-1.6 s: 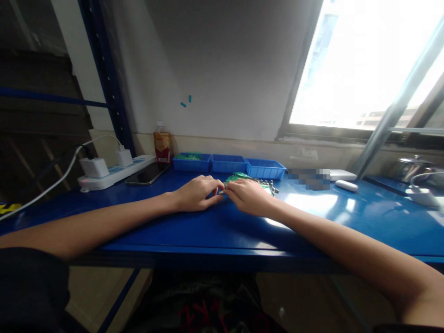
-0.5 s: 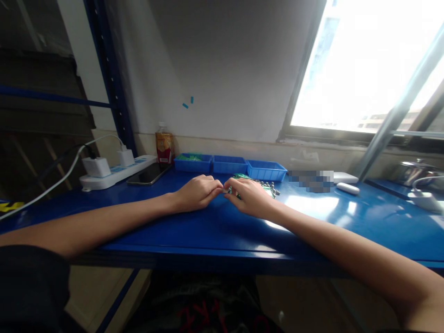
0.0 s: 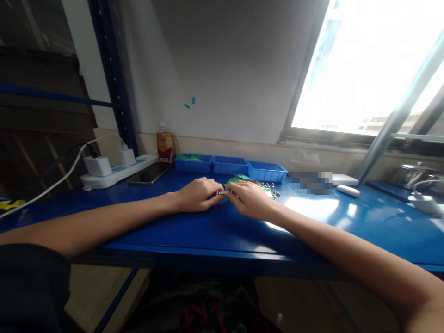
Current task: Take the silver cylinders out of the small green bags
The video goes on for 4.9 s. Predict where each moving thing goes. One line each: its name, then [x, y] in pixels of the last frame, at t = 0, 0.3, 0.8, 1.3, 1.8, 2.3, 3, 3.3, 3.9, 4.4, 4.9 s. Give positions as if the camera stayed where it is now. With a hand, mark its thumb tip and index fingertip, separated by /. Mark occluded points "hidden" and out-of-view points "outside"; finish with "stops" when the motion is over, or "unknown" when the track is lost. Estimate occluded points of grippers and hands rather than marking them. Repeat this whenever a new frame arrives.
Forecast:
left hand: [223, 199]/[222, 198] [223, 200]/[221, 199] [224, 197]/[222, 199] [223, 195]/[222, 195] [223, 196]/[221, 198] [222, 197]/[222, 198] [222, 198]/[223, 199] [222, 197]/[222, 198] [221, 195]/[222, 193] [223, 194]/[224, 191] [219, 189]/[221, 185]

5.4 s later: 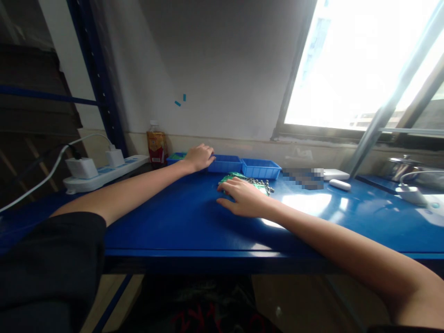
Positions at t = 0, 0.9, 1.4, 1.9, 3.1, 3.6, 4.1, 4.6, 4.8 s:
left hand: [215, 158]/[213, 156] [218, 192]/[218, 191] [219, 190]/[220, 188] [222, 192]/[222, 189] stops
right hand: [217, 200]/[217, 192] [221, 202]/[222, 193] [221, 201]/[224, 192] [224, 192]/[225, 191] [222, 188]/[226, 191] [223, 188]/[227, 190] [224, 193]/[226, 189] [223, 189]/[227, 194] [223, 191]/[228, 193]

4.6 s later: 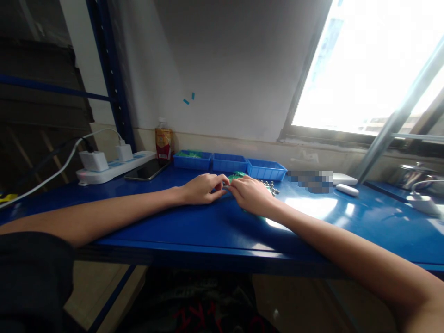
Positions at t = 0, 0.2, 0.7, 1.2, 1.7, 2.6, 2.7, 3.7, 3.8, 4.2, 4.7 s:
left hand: [226, 194]/[229, 187] [226, 192]/[228, 189] [226, 189]/[228, 190] [226, 190]/[228, 189] [225, 191]/[228, 187] [226, 191]/[227, 190] [227, 192]/[228, 190] [226, 189]/[223, 193] [227, 190]/[225, 193] [226, 190]/[223, 192] [222, 184]/[221, 186]
right hand: [229, 188]/[232, 192] [228, 189]/[233, 192] [227, 189]/[234, 194] [226, 191]/[232, 189] [227, 188]/[232, 193] [230, 189]/[231, 188] [230, 189]/[232, 189] [231, 191]/[232, 190] [230, 190]/[230, 190] [230, 193]/[229, 188] [223, 197]/[232, 194]

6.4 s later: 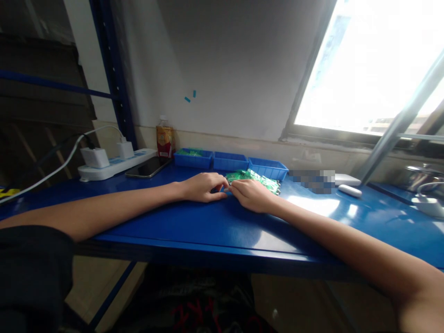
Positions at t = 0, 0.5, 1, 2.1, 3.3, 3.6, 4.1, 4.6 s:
right hand: [229, 189]/[235, 196] [230, 192]/[236, 197] [237, 191]/[242, 198] [230, 190]/[233, 192] [229, 194]/[231, 187] [229, 192]/[232, 191] [228, 194]/[231, 190] [229, 191]/[233, 193]

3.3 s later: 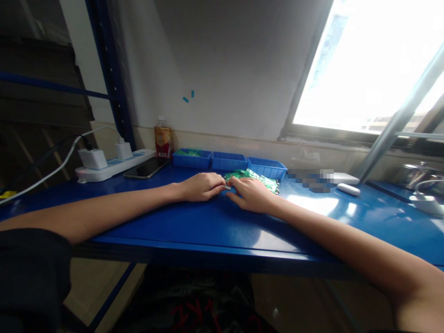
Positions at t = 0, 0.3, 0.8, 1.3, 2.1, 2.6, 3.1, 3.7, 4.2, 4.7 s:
left hand: [225, 189]/[225, 190] [225, 191]/[226, 190] [225, 191]/[225, 191] [225, 192]/[225, 192] [224, 190]/[226, 189] [226, 191]/[228, 191] [212, 167]/[212, 155] [214, 170]/[215, 161] [305, 236]/[314, 227] [300, 232]/[286, 222]
right hand: [228, 194]/[230, 187] [228, 192]/[231, 191] [228, 194]/[230, 190] [229, 191]/[232, 193] [235, 181]/[236, 180] [248, 158]/[249, 157] [241, 163]/[243, 163] [247, 163]/[249, 174] unknown

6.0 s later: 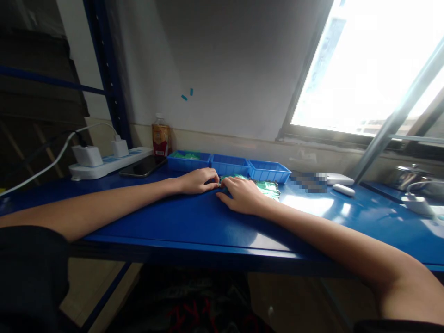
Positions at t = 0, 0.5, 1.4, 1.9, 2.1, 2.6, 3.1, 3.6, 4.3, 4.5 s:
right hand: [219, 194]/[223, 189] [223, 187]/[225, 187] stops

